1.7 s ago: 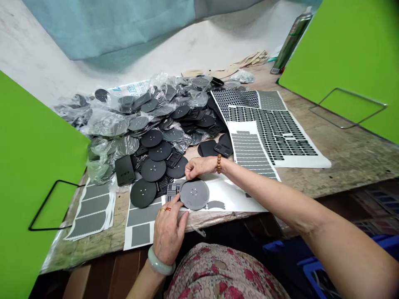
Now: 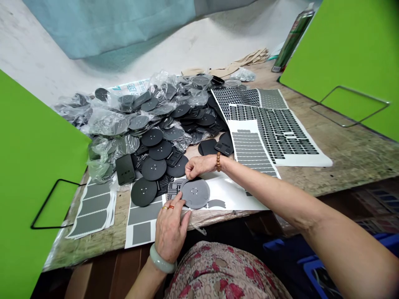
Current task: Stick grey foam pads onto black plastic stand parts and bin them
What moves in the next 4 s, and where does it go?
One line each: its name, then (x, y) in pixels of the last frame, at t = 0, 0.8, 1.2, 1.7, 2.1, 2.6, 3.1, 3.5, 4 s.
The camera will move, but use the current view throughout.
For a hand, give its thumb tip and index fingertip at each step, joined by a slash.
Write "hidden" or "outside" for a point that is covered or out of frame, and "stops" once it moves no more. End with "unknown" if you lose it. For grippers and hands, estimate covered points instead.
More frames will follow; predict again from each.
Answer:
black plastic stand part with round base: (190, 193) (190, 193) (190, 193) (190, 193) (190, 193) (190, 192) (190, 193) (192, 199) (195, 199)
left hand: (187, 211)/(187, 202) (188, 209)/(187, 200) (189, 209)/(187, 200) (188, 209)/(187, 200) (189, 210)/(187, 200) (179, 199)/(178, 191) (173, 190)/(170, 184) (173, 191)/(169, 189) (176, 195)/(174, 197)
right hand: (191, 180)/(191, 180) (190, 180)/(192, 179) (189, 179)/(193, 177) (190, 178)/(194, 178) (191, 179)/(192, 179) (193, 176)/(192, 179) (192, 178)/(192, 181) (194, 185)/(195, 186) (206, 180)/(206, 177)

